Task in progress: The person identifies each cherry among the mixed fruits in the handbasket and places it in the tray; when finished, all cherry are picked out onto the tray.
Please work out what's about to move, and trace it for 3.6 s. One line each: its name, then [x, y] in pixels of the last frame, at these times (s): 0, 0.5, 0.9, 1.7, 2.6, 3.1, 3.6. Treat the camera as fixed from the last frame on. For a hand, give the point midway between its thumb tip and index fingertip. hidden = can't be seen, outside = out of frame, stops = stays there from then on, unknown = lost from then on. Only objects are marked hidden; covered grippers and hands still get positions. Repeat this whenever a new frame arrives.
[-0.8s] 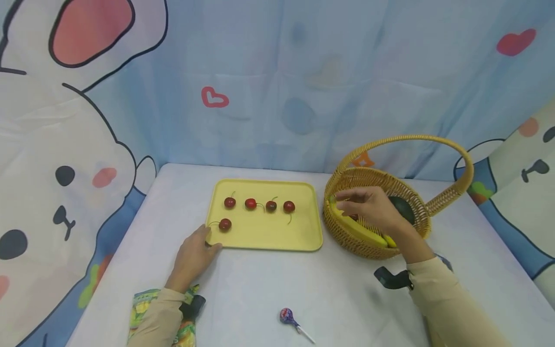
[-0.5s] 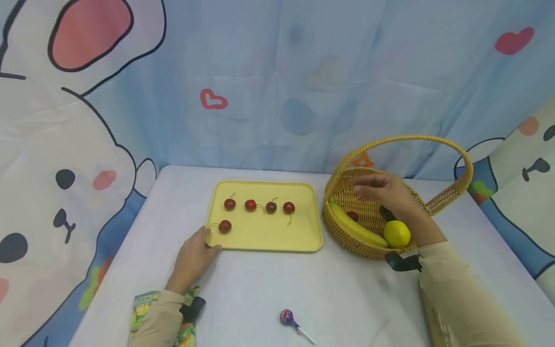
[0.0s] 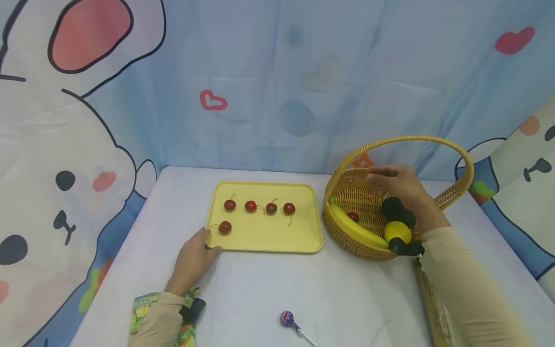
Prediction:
red cherry: [353, 217] [353, 217] [354, 218] [352, 206] [352, 208] [315, 215] [274, 216]
right hand: [379, 175] [366, 199] [361, 214] [365, 206] [366, 208] [330, 214] [291, 216]

